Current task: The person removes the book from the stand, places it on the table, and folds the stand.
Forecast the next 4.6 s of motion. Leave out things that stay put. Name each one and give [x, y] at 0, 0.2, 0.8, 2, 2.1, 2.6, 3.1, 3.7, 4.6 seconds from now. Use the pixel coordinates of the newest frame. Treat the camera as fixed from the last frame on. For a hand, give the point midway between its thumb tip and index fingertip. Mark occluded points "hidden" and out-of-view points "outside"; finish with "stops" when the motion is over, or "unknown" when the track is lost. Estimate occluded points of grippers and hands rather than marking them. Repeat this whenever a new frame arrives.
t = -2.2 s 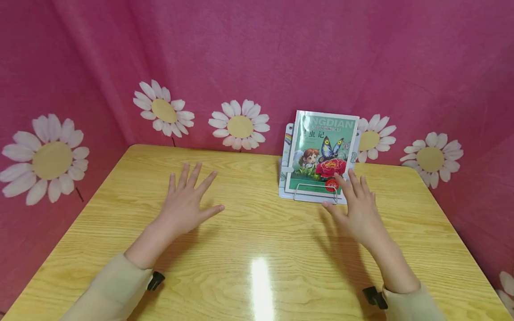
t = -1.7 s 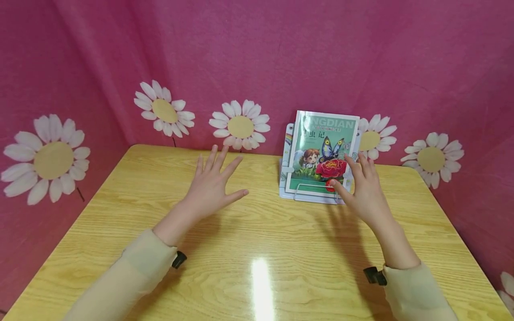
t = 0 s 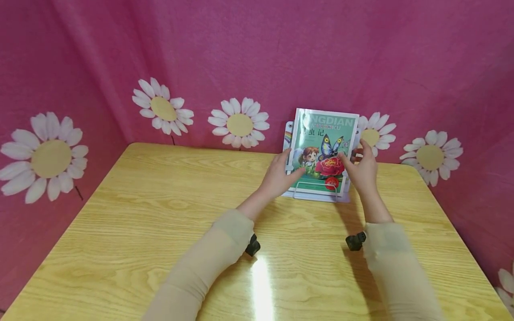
green illustrated book: [321, 152] [321, 153] [321, 152] [322, 152] [322, 151] [326, 146] [330, 138] [336, 128] [342, 116]
left hand: [298, 157] [298, 157] [296, 155] [297, 153] [297, 152] [299, 149] [301, 142] [302, 135] [303, 128]
right hand: [350, 146] [349, 148] [348, 147] [349, 156] [349, 156] [352, 153] [356, 144] [360, 136] [365, 127]

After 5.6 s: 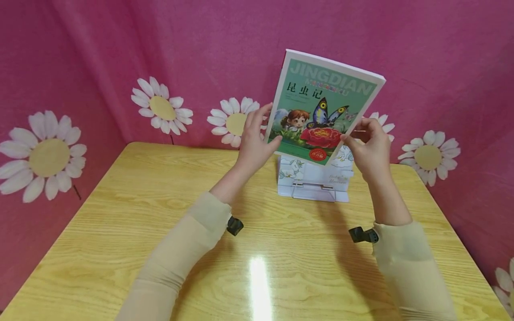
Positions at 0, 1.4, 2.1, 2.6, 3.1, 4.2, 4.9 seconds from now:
green illustrated book: [323, 111] [280, 136] [245, 157] [230, 166] [223, 173] [213, 181] [204, 185]
left hand: [280, 122] [240, 138] [214, 161] [203, 169] [199, 174] [193, 180] [186, 183]
right hand: [345, 131] [314, 152] [284, 161] [267, 164] [257, 169] [246, 178] [237, 181]

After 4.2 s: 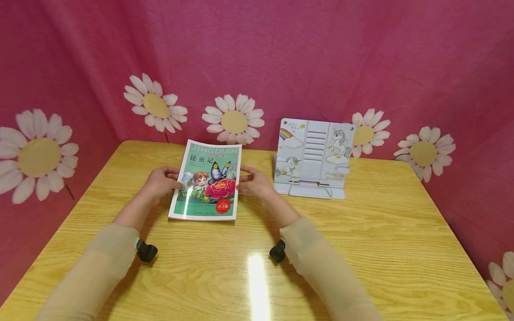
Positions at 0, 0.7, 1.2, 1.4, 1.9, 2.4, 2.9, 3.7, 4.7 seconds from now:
green illustrated book: [208, 179] [199, 184] stops
left hand: [188, 178] [182, 182] [180, 183] [181, 183] [181, 181] [188, 170] [200, 162] [225, 154] [271, 163]
right hand: [241, 176] [233, 179] [233, 182] [232, 184] [235, 182] [241, 175] [256, 168] [302, 154] [344, 158]

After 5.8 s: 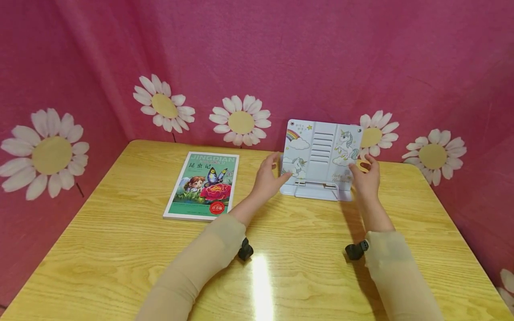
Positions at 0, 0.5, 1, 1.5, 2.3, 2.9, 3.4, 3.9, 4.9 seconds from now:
pale blue unicorn book stand: [320, 160] [320, 160] [320, 160] [320, 160] [319, 160] [318, 161] [316, 163] [315, 166] [312, 169]
right hand: [357, 159] [354, 157] [354, 157] [353, 157] [352, 157] [351, 157] [349, 157] [348, 157] [343, 158]

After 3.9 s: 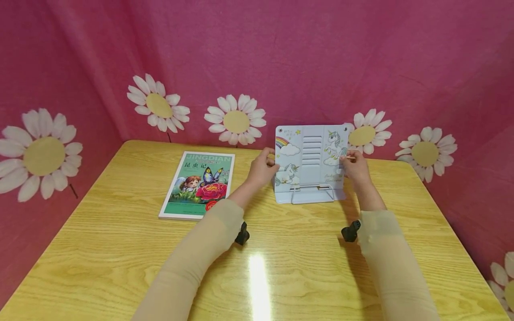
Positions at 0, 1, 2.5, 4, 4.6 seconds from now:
pale blue unicorn book stand: [310, 164] [307, 168] [301, 174] [298, 177] [297, 177]
left hand: [280, 159] [278, 167] [275, 180] [273, 181] [266, 160]
right hand: [343, 155] [338, 156] [328, 156] [321, 156] [310, 166]

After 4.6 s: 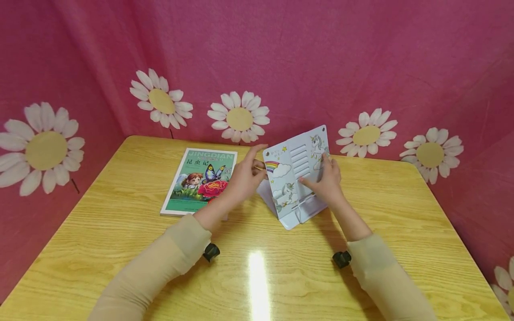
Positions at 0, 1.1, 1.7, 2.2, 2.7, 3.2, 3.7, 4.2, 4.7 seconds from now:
left hand: [270, 159] [271, 159] [271, 161] [272, 163] [272, 166] stops
right hand: [314, 165] [312, 165] [310, 164] [308, 163] [306, 163] [304, 163] [302, 163] [301, 165] [297, 172]

